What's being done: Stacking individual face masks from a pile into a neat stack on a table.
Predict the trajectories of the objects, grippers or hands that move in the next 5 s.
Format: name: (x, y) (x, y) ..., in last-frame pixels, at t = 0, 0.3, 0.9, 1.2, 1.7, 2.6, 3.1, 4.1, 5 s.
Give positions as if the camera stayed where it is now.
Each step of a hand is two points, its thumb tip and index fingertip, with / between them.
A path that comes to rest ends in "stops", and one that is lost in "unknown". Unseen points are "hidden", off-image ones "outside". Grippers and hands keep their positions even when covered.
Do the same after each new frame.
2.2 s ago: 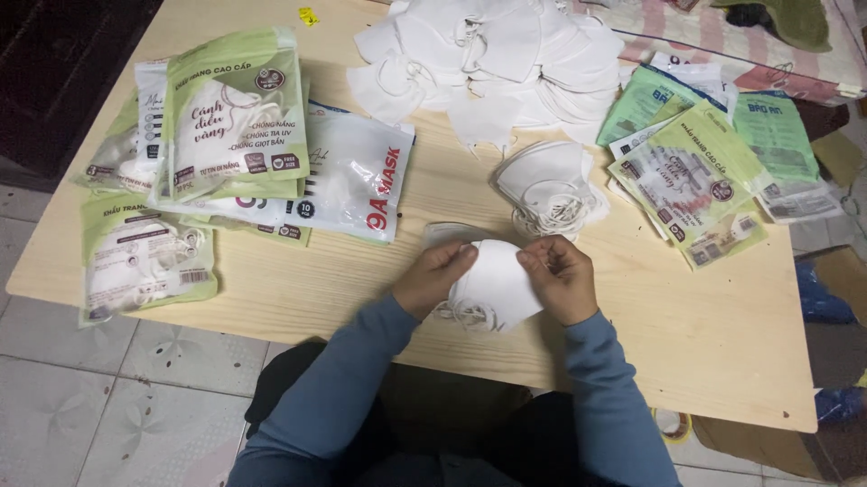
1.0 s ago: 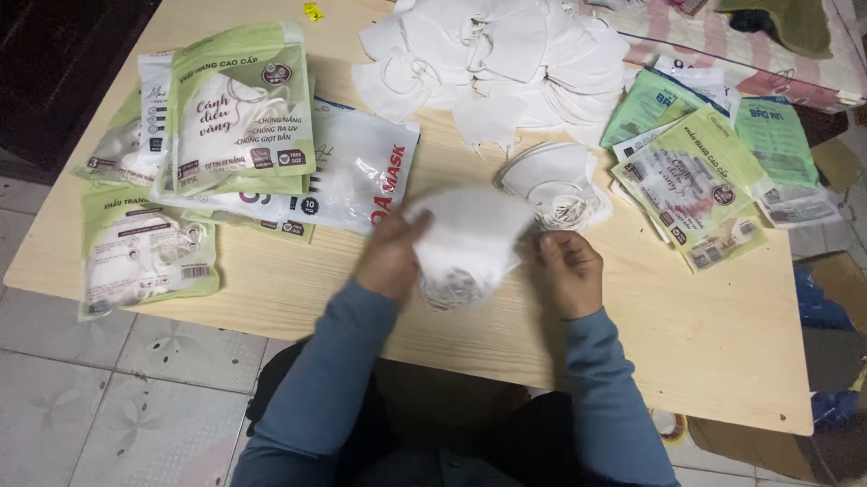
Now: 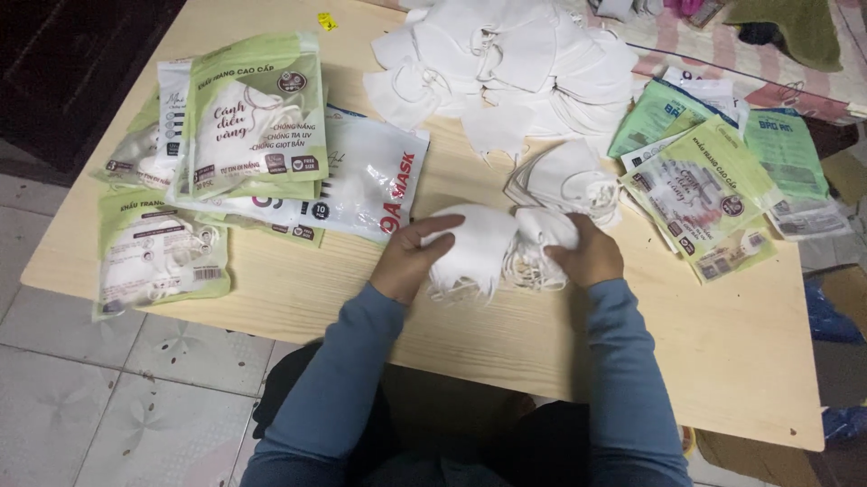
stack of white face masks: (471, 249) (478, 266) (484, 274) (486, 270) (485, 280) stops
stack of white face masks: (542, 246) (565, 236) (581, 270) (606, 272) stops
white face mask: hidden hidden hidden (571, 252) (501, 276) hidden hidden hidden hidden
white face mask: hidden hidden hidden hidden hidden (580, 249) (573, 253) (503, 284) hidden
left hand: (453, 235)/(456, 214) (463, 249)/(476, 235) (467, 252)/(490, 247) (472, 245)/(487, 236) (492, 249)/(490, 243) (475, 244)/(475, 241) (476, 242)/(478, 241) (489, 252)/(495, 260) (479, 247)/(483, 256)
right hand: (550, 249)/(568, 216) (568, 235)/(589, 205) (586, 269)/(594, 235) (600, 251)/(602, 238) (514, 266)/(513, 256) (569, 261)/(607, 227) (594, 249)/(594, 240) (511, 262)/(520, 256) (570, 260)/(607, 230)

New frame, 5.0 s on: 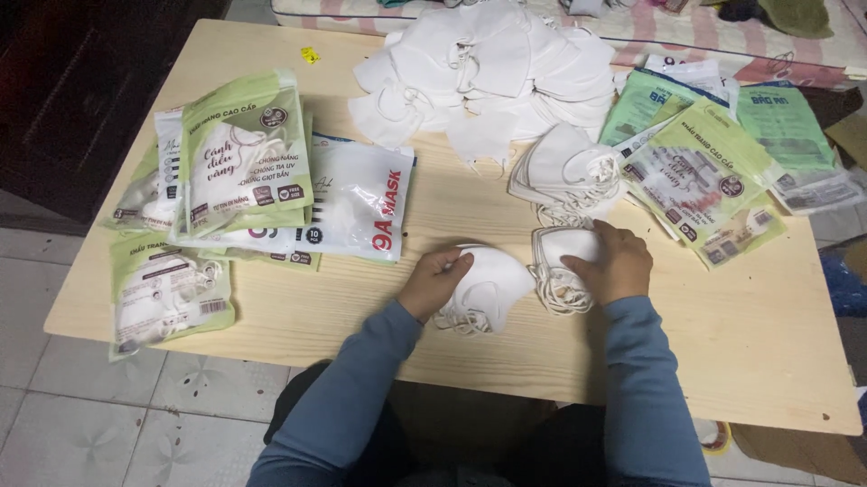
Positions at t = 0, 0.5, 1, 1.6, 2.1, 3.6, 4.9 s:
white face mask: (569, 249) (562, 252) (510, 285) hidden hidden hidden hidden
white face mask: hidden hidden hidden (562, 248) (562, 248) (530, 284) hidden
right hand: (564, 258)/(599, 224) (599, 240)/(602, 238) (535, 261)/(535, 256) (569, 245)/(574, 239) (567, 257)/(596, 226) (546, 263)/(552, 253) (568, 259)/(594, 225)

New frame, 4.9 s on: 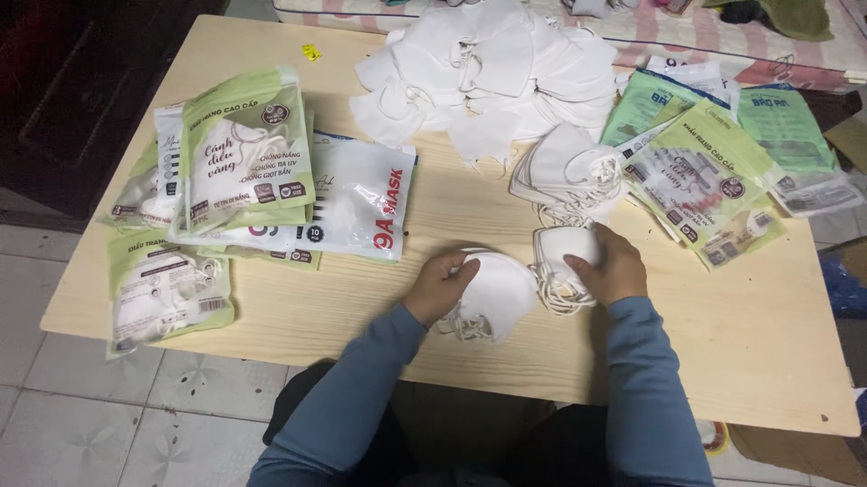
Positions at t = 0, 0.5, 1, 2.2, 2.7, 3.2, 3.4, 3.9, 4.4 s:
white face mask: (566, 249) (566, 249) (567, 251) (508, 293) hidden hidden hidden hidden hidden
left hand: (480, 258)/(481, 275) (477, 259)/(477, 276) (481, 260)/(481, 277) (488, 264)/(488, 277) (485, 265)/(486, 266) (478, 270)/(492, 248) (476, 276)/(493, 274) (476, 280)/(491, 271) (472, 272)/(483, 260)
right hand: (570, 259)/(596, 226) (569, 256)/(592, 228) (590, 246)/(601, 237) (508, 285)/(517, 277) (567, 252)/(593, 226) (567, 255)/(598, 226) (570, 258)/(598, 226) (588, 244)/(596, 237) (606, 237)/(617, 238)

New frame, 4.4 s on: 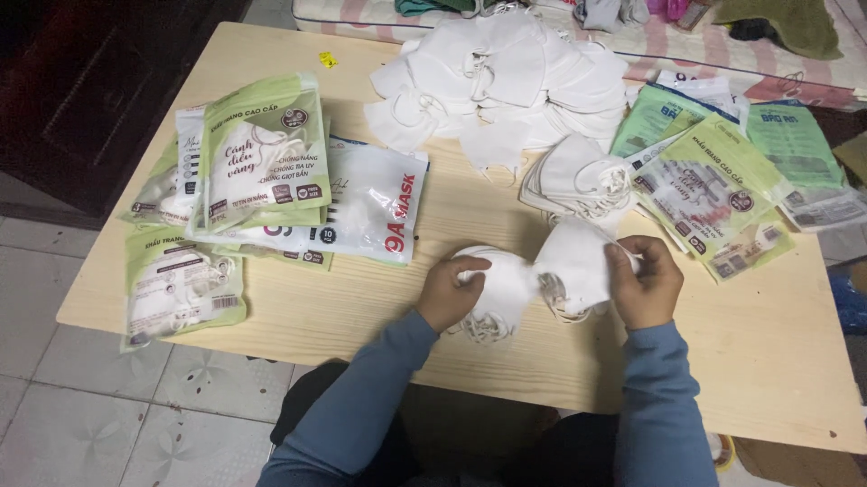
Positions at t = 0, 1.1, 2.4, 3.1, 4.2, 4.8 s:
white face mask: hidden hidden (572, 255) (572, 254) (533, 291) (518, 297)
left hand: (480, 277)/(491, 266) (489, 272)/(493, 269) (475, 256)/(487, 247) (478, 259)/(491, 255) (475, 252)/(491, 257) (492, 264)/(504, 273)
right hand: (614, 246)/(624, 247) (575, 263)/(603, 231) (595, 253)/(603, 243) (575, 268)/(596, 234) (550, 270)/(552, 261) (523, 275)/(526, 269)

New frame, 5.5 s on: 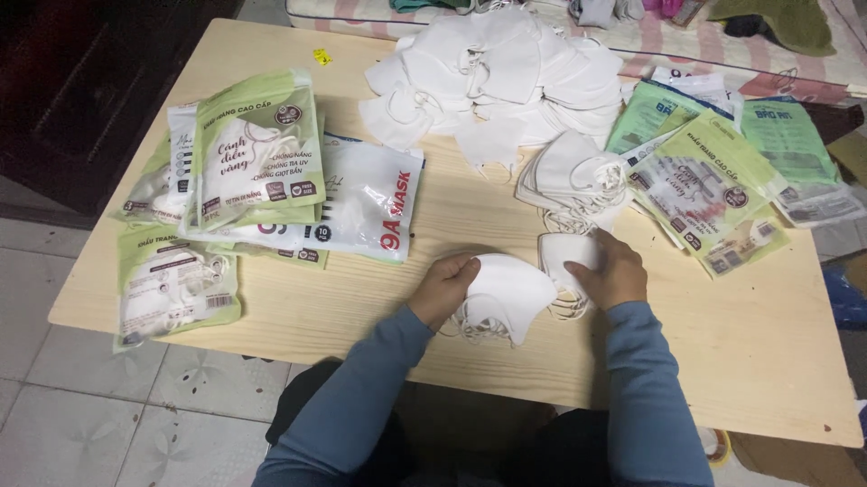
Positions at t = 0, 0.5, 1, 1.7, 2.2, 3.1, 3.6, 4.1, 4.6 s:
stack of white face masks: (504, 294) (502, 295) (494, 292) (481, 293) (495, 297) stops
white face mask: (566, 253) (567, 258) (560, 269) (535, 290) (506, 292) hidden hidden hidden hidden
left hand: (479, 258)/(493, 264) (478, 256)/(492, 267) (472, 253)/(489, 259) (465, 251)/(478, 254) (475, 250)/(496, 263) (480, 259)/(493, 261) (477, 260)/(492, 263) (475, 256)/(489, 264) (469, 252)/(482, 249)
right hand: (570, 266)/(598, 232) (589, 248)/(593, 240) (583, 253)/(581, 249) (549, 271)/(548, 265) (515, 274)/(517, 274) (567, 268)/(598, 234) (566, 267)/(600, 234) (579, 255)/(591, 243) (616, 241)/(623, 240)

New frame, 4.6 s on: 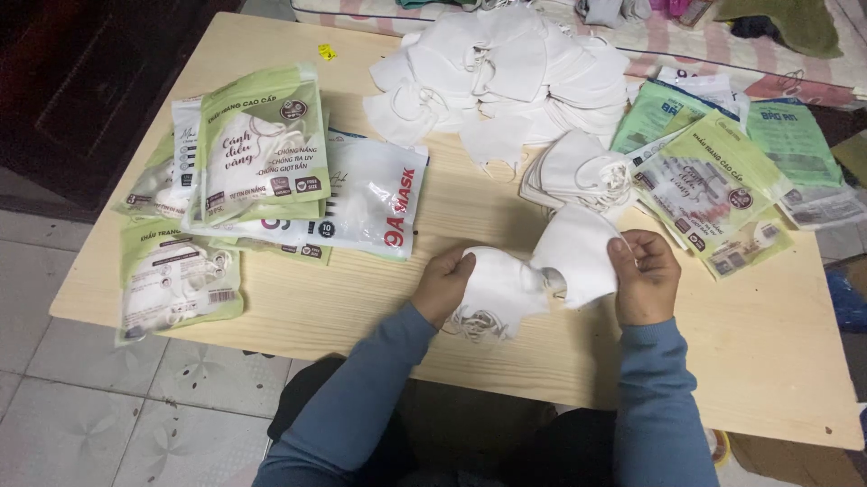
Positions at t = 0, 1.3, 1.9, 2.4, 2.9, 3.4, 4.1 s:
white face mask: hidden (567, 252) (570, 251) (578, 249) (531, 285) (514, 290) hidden
right hand: (620, 241)/(627, 240) (570, 257)/(592, 234) (572, 263)/(604, 229) (614, 243)/(620, 239) (551, 271)/(554, 263) (536, 265)/(536, 262) (575, 266)/(600, 238)

